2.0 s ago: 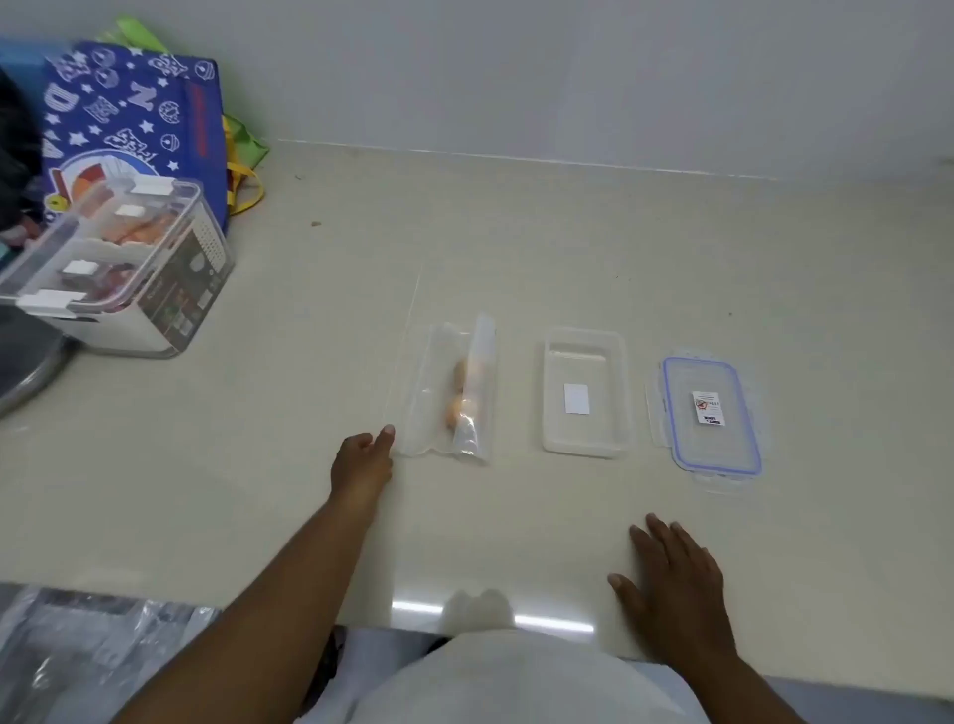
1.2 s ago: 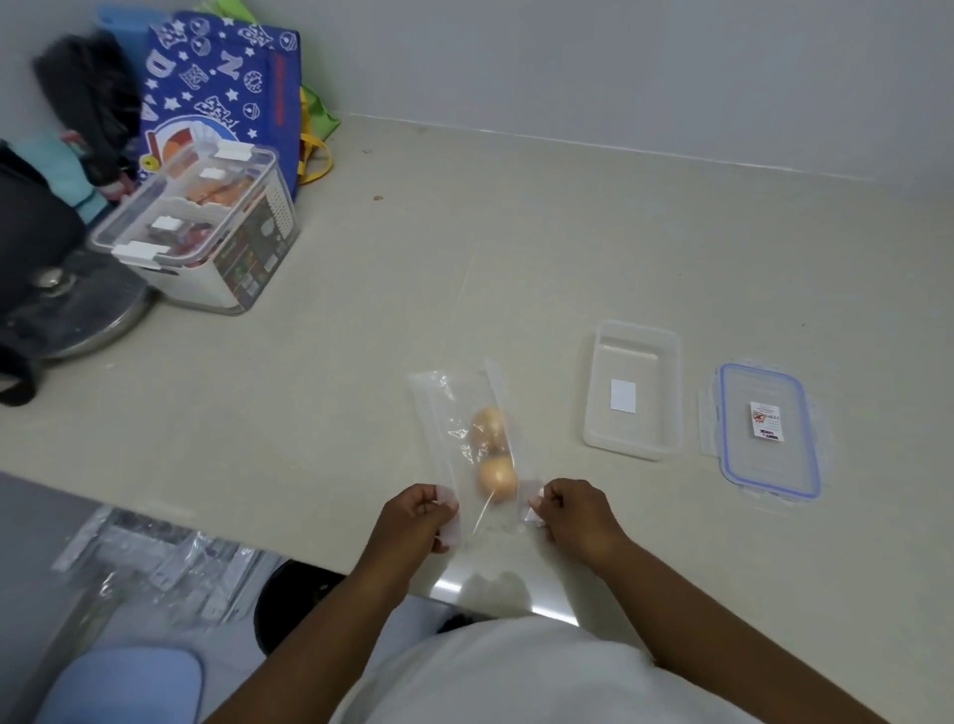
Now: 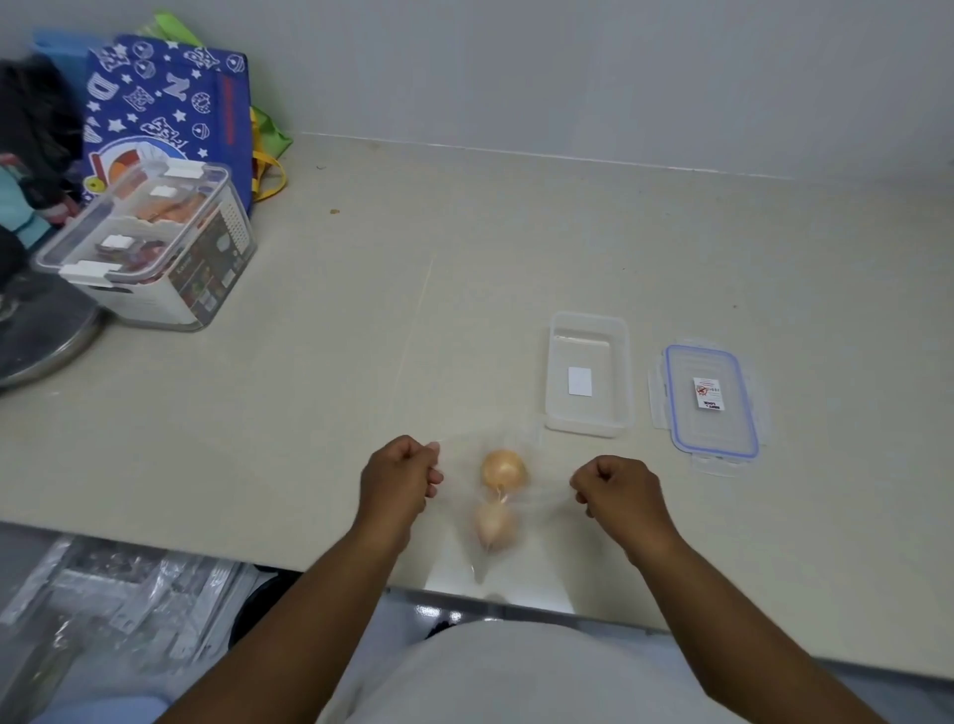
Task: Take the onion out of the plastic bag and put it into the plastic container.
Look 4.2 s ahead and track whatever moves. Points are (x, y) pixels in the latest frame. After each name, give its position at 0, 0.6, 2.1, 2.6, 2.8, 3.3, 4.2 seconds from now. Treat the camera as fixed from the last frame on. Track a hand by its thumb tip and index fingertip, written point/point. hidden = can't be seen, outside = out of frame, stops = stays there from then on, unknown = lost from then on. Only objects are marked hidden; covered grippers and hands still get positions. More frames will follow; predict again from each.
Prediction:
clear plastic bag: (502, 500) (496, 500) (509, 481) (495, 497) (493, 496) (506, 484) (496, 488)
yellow onion: (504, 472) (495, 473) (583, 390) stops
yellow onion: (496, 522) (502, 516) (501, 517) (494, 511) (492, 509) (576, 355) (595, 359)
left hand: (435, 448)/(430, 469) (463, 471)/(452, 494) (461, 466)/(453, 491) (463, 475)/(454, 498) (461, 476)/(452, 498) (455, 471)/(448, 493) (446, 480)/(443, 504)
right hand: (580, 479)/(575, 493) (506, 482)/(490, 450) (560, 391)/(563, 365) (498, 529)/(496, 520) (501, 519)/(495, 513) (564, 371)/(579, 326) (562, 406)/(561, 398)

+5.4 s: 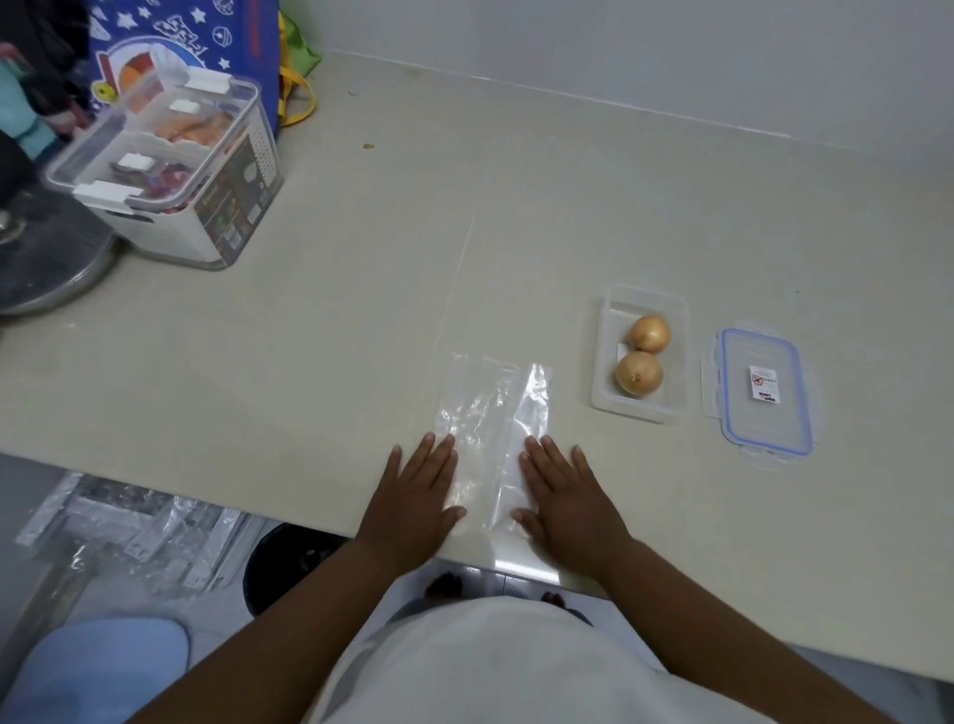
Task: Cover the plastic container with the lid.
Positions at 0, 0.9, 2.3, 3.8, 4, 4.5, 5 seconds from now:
clear plastic bag: (493, 445) (475, 346) stops
clear lid with blue rim: (765, 391) (765, 391) (790, 399) (649, 343) stops
left hand: (459, 509)/(449, 456) (457, 425)/(453, 389) (762, 403)/(742, 384) (612, 345)/(602, 345) (632, 350)/(603, 342) (620, 347)/(601, 343) (620, 344)/(606, 340)
right hand: (518, 509)/(528, 458) (535, 463)/(548, 420) (803, 422)/(821, 422) (668, 360)/(692, 364) (669, 361)/(692, 362) (665, 355)/(687, 366) (666, 354)/(688, 363)

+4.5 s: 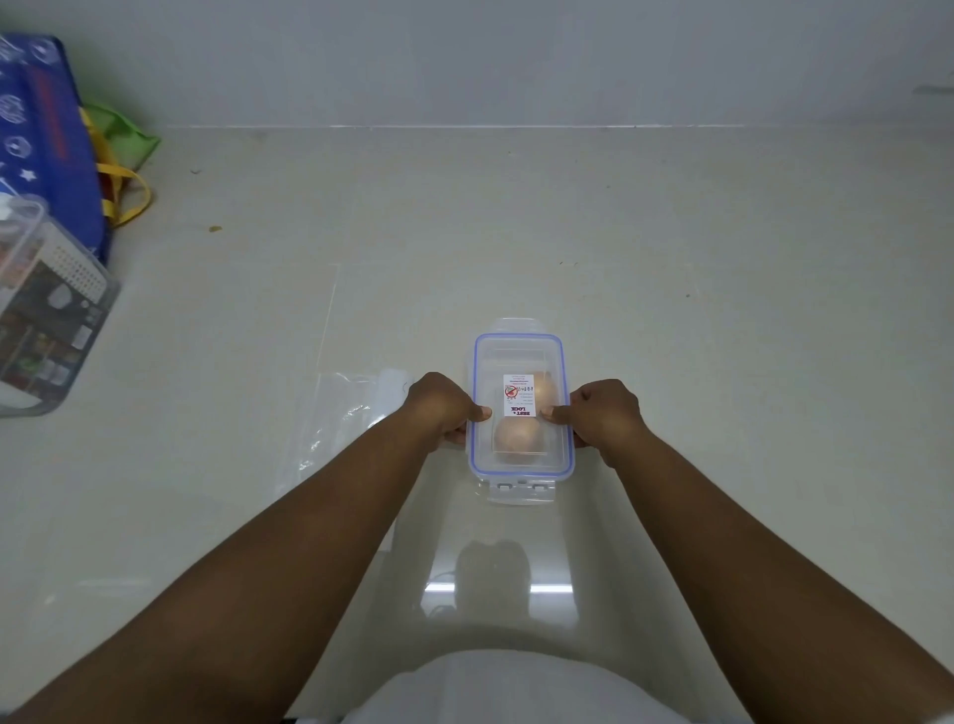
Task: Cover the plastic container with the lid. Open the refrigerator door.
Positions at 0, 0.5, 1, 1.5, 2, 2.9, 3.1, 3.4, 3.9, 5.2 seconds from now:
yellow onion: (519, 433) (519, 433) (519, 433) (519, 433) (521, 470) (528, 491) (528, 491) (528, 491) (528, 491) hidden
yellow onion: (538, 393) (538, 393) (538, 393) (538, 393) (488, 427) (472, 473) (472, 473) (472, 473) (472, 473) hidden
clear plastic container: (520, 413) (520, 413) (520, 413) (520, 413) (502, 458) (499, 488) stops
clear lid with blue rim: (520, 405) (521, 403) (520, 403) (521, 403) (501, 450) (497, 483) (497, 481) (497, 480) (504, 472) (509, 440)
left hand: (492, 414)/(473, 412) (491, 410)/(477, 408) (495, 395)/(471, 391) (490, 389)/(476, 391) (431, 454)/(403, 471) (436, 480)/(405, 486) (431, 485)/(400, 490) (431, 486)/(407, 488) (430, 488)/(406, 494) outside
right hand: (539, 415)/(568, 419) (539, 413)/(567, 417) (539, 412)/(562, 415) (541, 413)/(562, 413) (523, 430)/(516, 419) (566, 496)/(588, 514) (559, 497)/(591, 517) (561, 497)/(584, 509) (565, 486)/(576, 495) unknown

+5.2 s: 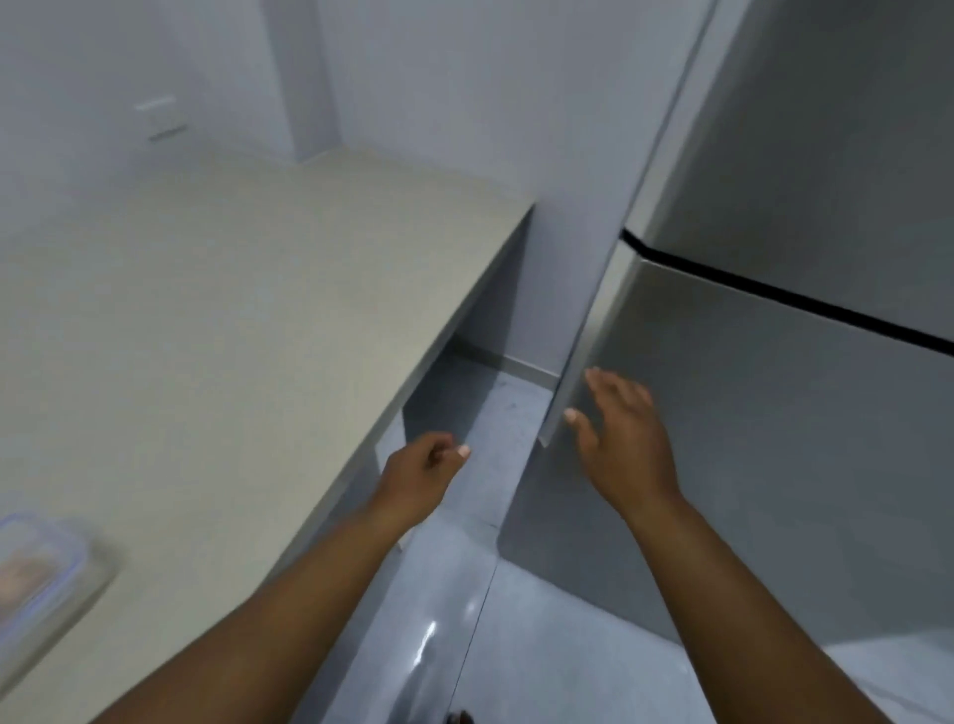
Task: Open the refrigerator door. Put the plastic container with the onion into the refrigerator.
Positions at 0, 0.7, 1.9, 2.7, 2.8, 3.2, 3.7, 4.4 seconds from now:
grey lower refrigerator door: (760, 463) (850, 474) outside outside outside outside outside outside
left hand: (472, 440)/(466, 436) (626, 318)/(608, 306) outside outside outside outside outside outside
right hand: (582, 405)/(603, 369) (695, 325)/(711, 274) outside unknown

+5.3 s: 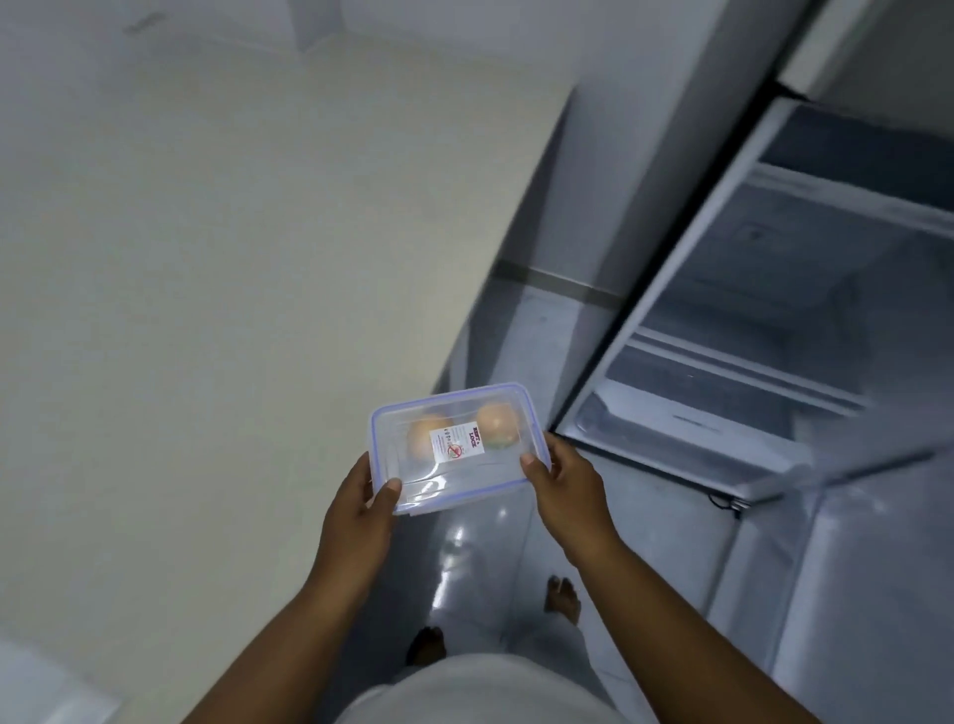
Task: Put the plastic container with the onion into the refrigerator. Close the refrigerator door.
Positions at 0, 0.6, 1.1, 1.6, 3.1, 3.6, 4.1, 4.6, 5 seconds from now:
yellow onion: (498, 424) (784, 424) (773, 382) (761, 340) (774, 336) (774, 336) (774, 336) (774, 336) hidden
yellow onion: (429, 437) (731, 396) (738, 364) (736, 332) (748, 325) (748, 325) (748, 325) (748, 325) hidden
clear plastic container: (456, 451) (735, 422) (738, 382) (739, 343) (740, 329) stops
clear lid with blue rim: (456, 443) (741, 415) (743, 375) (744, 335) (746, 321) stops
grey lower refrigerator door: (872, 590) (872, 590) (872, 590) (872, 590) (872, 590) (872, 590) outside outside outside
left hand: (397, 478)/(403, 445) (688, 425)/(680, 396) (696, 380)/(702, 363) (701, 335)/(705, 333) (710, 532)/(693, 495) outside outside outside (770, 478)/(833, 412)
right hand: (526, 451)/(522, 434) (787, 448)/(783, 440) (776, 396)/(773, 397) (775, 352)/(768, 367) (813, 622)/(828, 616) unknown

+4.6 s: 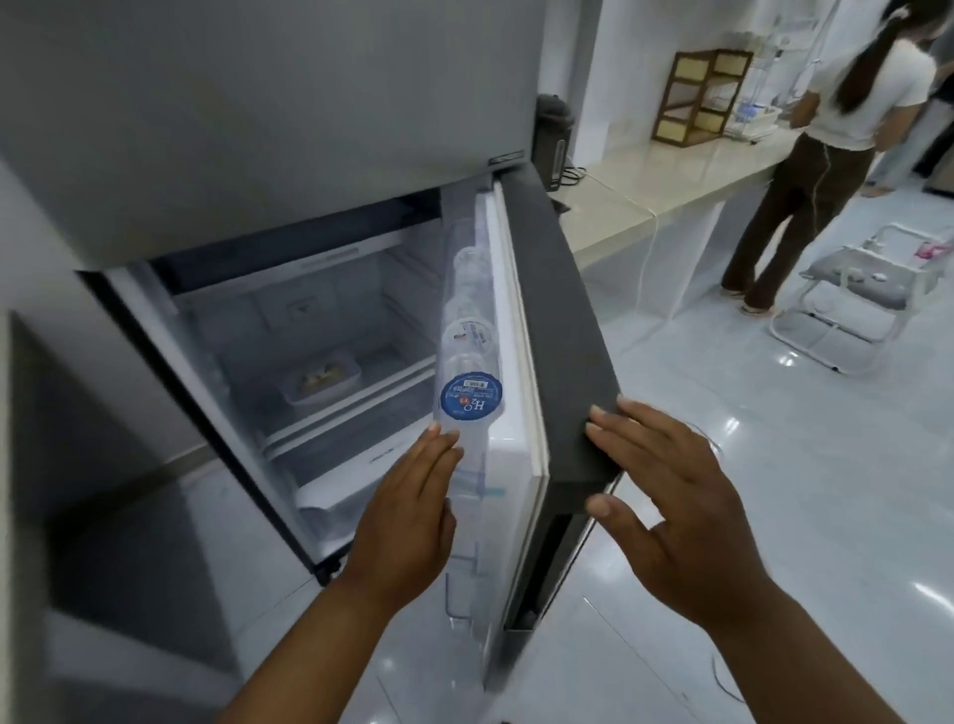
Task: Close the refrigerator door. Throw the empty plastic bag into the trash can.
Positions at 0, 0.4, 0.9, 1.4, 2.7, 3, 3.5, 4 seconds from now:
grey lower refrigerator door: (514, 411) (391, 414) (355, 359) (356, 316) hidden hidden hidden hidden
left hand: (457, 499)/(457, 444) (277, 515)/(256, 448) (246, 468)/(183, 426) (209, 394)/(140, 365) outside unknown
right hand: (594, 485)/(594, 426) (370, 447)/(373, 381) (184, 393)/(192, 319) (190, 354)/(185, 288) outside unknown

